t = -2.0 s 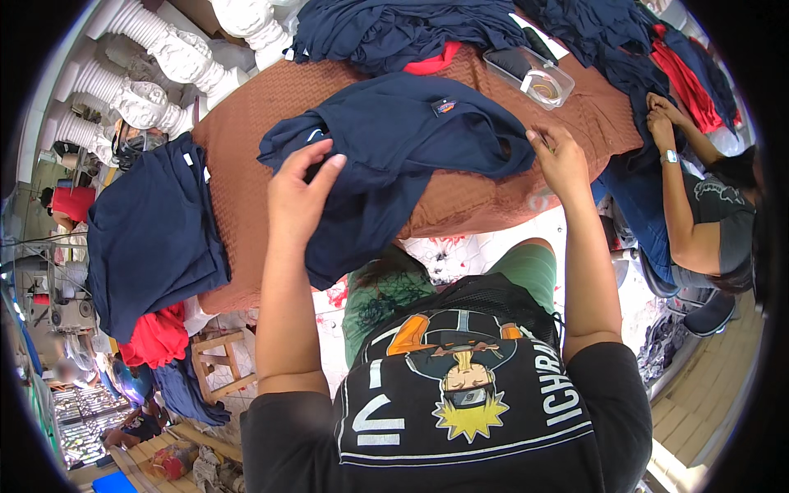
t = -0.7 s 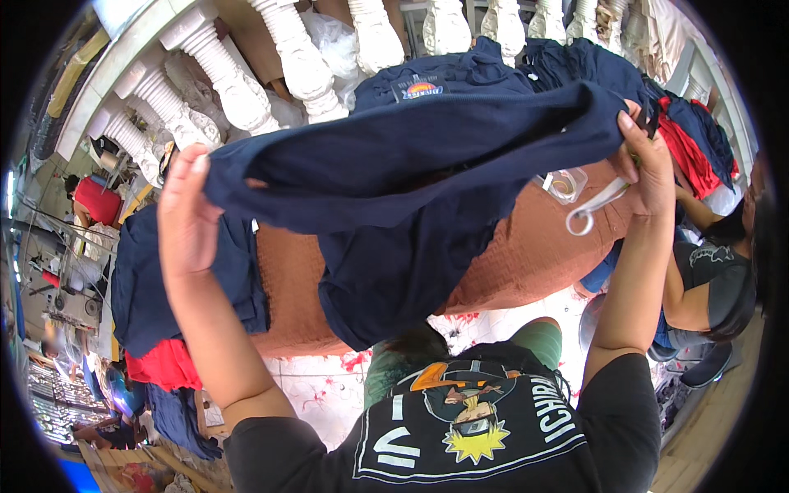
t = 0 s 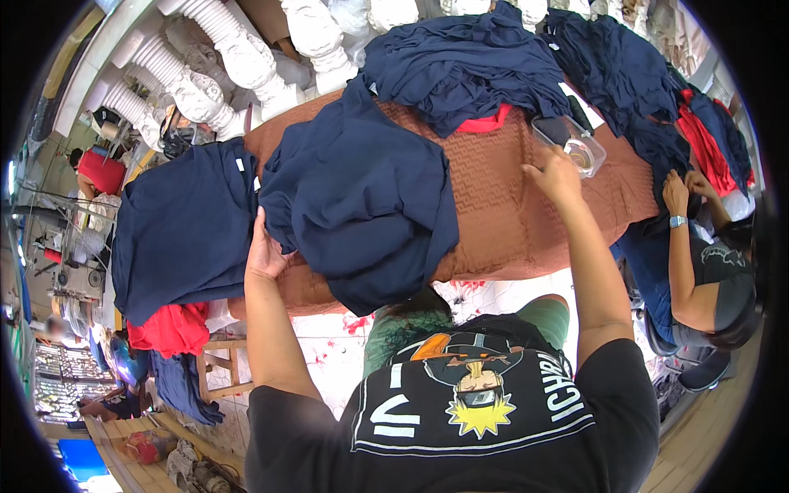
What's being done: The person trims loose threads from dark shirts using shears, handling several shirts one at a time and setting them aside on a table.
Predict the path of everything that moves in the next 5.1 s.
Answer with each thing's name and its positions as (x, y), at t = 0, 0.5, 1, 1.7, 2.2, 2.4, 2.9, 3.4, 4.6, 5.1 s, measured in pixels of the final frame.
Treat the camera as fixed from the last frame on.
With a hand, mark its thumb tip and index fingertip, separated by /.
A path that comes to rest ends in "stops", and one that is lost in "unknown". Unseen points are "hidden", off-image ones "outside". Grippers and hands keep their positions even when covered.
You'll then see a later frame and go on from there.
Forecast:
navy T-shirt: (360, 197) (340, 142) (377, 132) (386, 165) (408, 211) (393, 212) (305, 125) (168, 236) stops
navy T-shirt: hidden hidden hidden hidden hidden hidden hidden hidden (420, 89) (401, 162)
yellow-green thread snips with white strap: (572, 111) (560, 180) stops
left hand: (257, 207)/(289, 204) (149, 149)/(174, 124) (106, 107)/(140, 74) (233, 241)/(234, 237) (299, 268)/(289, 282) (277, 257)/(279, 253) (89, 144)/(107, 124) (92, 296)/(92, 299) (218, 114)/(249, 108) (306, 178)/(294, 175)
right hand: (522, 168)/(533, 156) (535, 57)/(523, 62) unknown

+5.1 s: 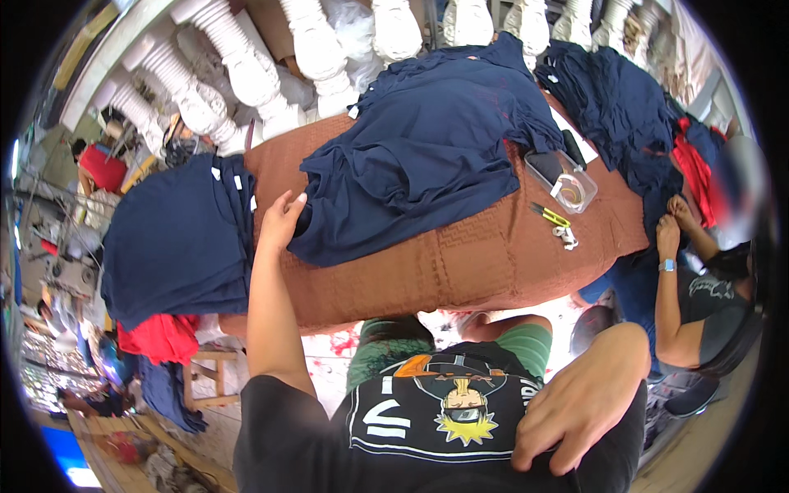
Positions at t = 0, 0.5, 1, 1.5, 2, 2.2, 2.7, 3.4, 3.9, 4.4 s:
navy T-shirt: (401, 191) (395, 109) (393, 125) (346, 232) (295, 214) (356, 176) (464, 223) (464, 223) (464, 223) (441, 223)
yellow-green thread snips with white strap: (551, 216) (551, 216) (551, 216) (551, 216) (551, 216) (551, 216) (551, 216) (554, 234) (559, 236) (568, 234)
left hand: (307, 199)/(296, 194) (262, 64)/(297, 52) outside unknown
right hand: (578, 473)/(556, 467) (443, 316)/(426, 256) (449, 163)/(466, 123) (444, 179)/(446, 143) (441, 238)/(415, 227) (456, 231)/(427, 207) (553, 230)/(560, 214) (551, 236)/(556, 233) (566, 240)/(562, 239) (555, 234)/(561, 229)

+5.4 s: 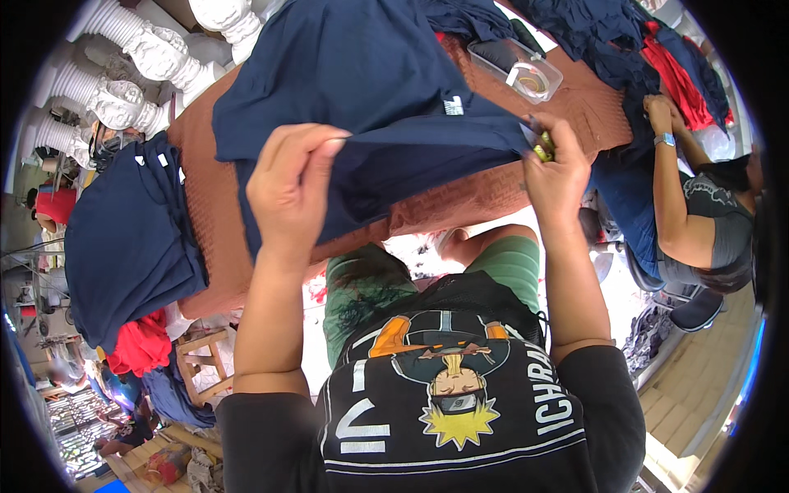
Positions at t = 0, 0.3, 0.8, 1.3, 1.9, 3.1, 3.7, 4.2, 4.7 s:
navy T-shirt: (357, 111) (346, 137) (341, 134) (341, 134) (344, 132) (344, 132) (343, 135) (346, 126) (342, 137)
yellow-green thread snips with white strap: (540, 144) (512, 182) (466, 173) (430, 188) (441, 178) (453, 194) (447, 196) (442, 194) (448, 186)
left hand: (339, 142)/(340, 140) (331, 195)/(331, 185) (415, 204)/(408, 177) (402, 185)/(400, 182) (410, 224)/(403, 232) (423, 217)/(421, 198) (413, 190)/(408, 187) (413, 189)/(410, 187) (407, 258)/(403, 248)
right hand: (517, 145)/(524, 124) (496, 187)/(494, 177) (461, 179)/(456, 166) (430, 195)/(422, 184) (442, 188)/(439, 175) (447, 196)/(442, 188) (445, 203)/(441, 192) (441, 203)/(439, 191) (449, 196)/(447, 180)

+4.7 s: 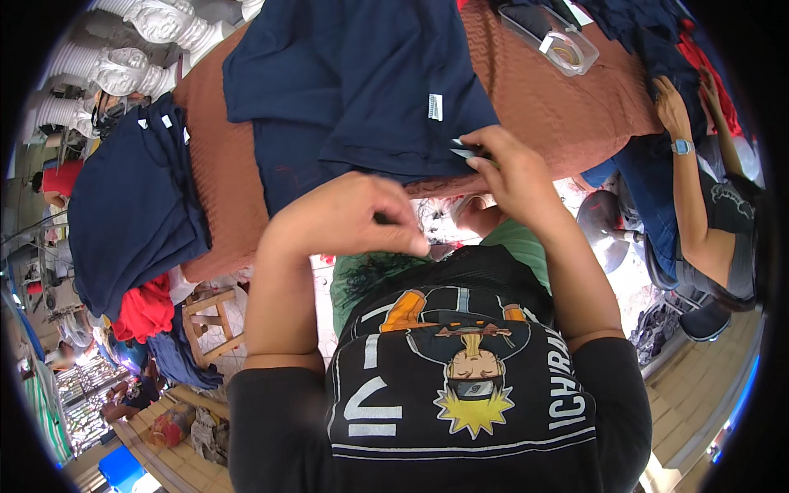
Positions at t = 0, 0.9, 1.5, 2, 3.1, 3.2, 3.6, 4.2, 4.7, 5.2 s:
navy T-shirt: (351, 92) (354, 80) (351, 84) (348, 83) (344, 84) (344, 84) (343, 79) (340, 75) (355, 76) (385, 86)
yellow-green thread snips with white strap: (471, 152) (503, 132) (479, 138) (473, 151) (467, 156) (466, 152) (482, 148) (499, 103) (472, 133) (596, 105)
left hand: (419, 228)/(416, 217) (404, 117)/(404, 104) (432, 123)/(427, 121) (427, 116)/(426, 122) (428, 120)/(429, 123) (428, 120)/(429, 124) (412, 157)/(411, 194) (387, 137)/(369, 83) (389, 154)/(397, 110) (346, 210)/(352, 205)
right hand: (470, 163)/(468, 145) (483, 132)/(490, 128) (466, 144)/(463, 132) (464, 156)/(461, 137) (459, 159)/(459, 146) (461, 158)/(460, 143) (477, 152)/(478, 133) (484, 103)/(485, 78) (468, 135)/(452, 104) (578, 100)/(583, 84)

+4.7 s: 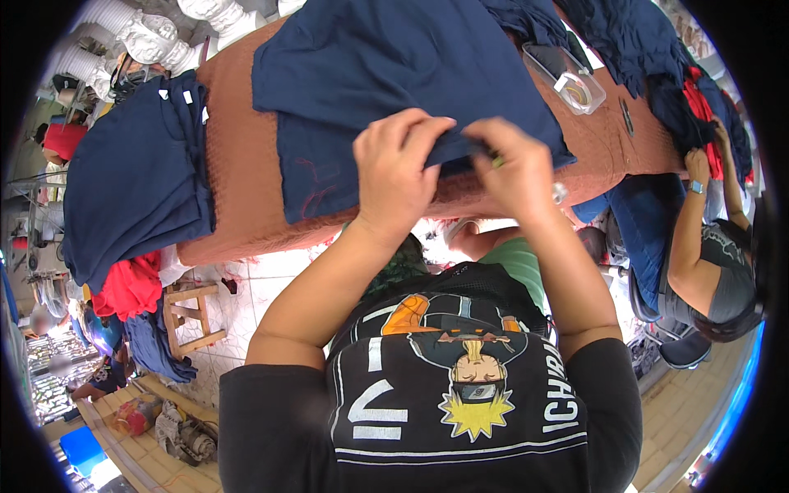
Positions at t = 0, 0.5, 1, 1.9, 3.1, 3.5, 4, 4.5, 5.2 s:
navy T-shirt: (394, 86) (419, 101) (419, 101) (419, 101) (419, 101) (424, 111) (420, 108) (415, 111) (409, 120)
yellow-green thread snips with white strap: (492, 155) (599, 144) (446, 152) (452, 166) (436, 185) (440, 184) (426, 184) (423, 188) (545, 156)
left hand: (414, 163)/(431, 124) (364, 210)/(372, 206) (408, 149)/(404, 140) (421, 183)/(417, 171) (403, 200)/(402, 187) (395, 182)/(393, 180) (394, 180)/(393, 178) (394, 192)/(388, 187) (333, 146)/(342, 141)
right hand: (488, 157)/(479, 127) (583, 139)/(589, 124) (438, 156)/(438, 144) (445, 172)/(446, 162) (426, 191)/(425, 181) (427, 189)/(426, 181) (424, 191)/(419, 181) (417, 195)/(413, 179) (494, 157)/(499, 156)

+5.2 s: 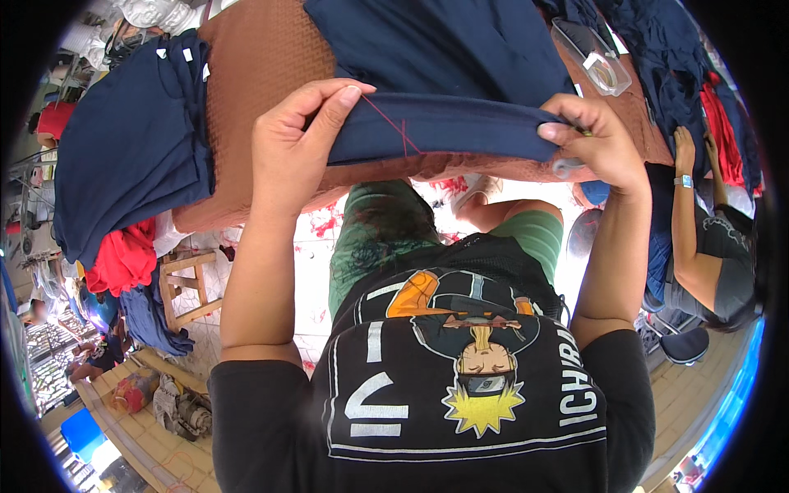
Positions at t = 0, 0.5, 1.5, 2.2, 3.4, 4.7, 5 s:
navy T-shirt: (444, 74) (444, 78) (446, 67) (442, 68) outside (394, 85) (404, 69)
yellow-green thread snips with white strap: (582, 131) (528, 84) (446, 138) (504, 102) outside (561, 151) (537, 145)
left hand: (358, 93)/(368, 90) (350, 181)/(350, 167) (400, 120)/(401, 125) (345, 105)/(344, 96) (240, 33)/(238, 33) (496, 182)/(516, 177) (492, 121)/(504, 108)
right hand: (530, 124)/(533, 124) (504, 90)/(517, 69) (442, 148)/(439, 132) (493, 112)/(492, 93) outside (543, 150)/(533, 144) (507, 149)/(503, 131)

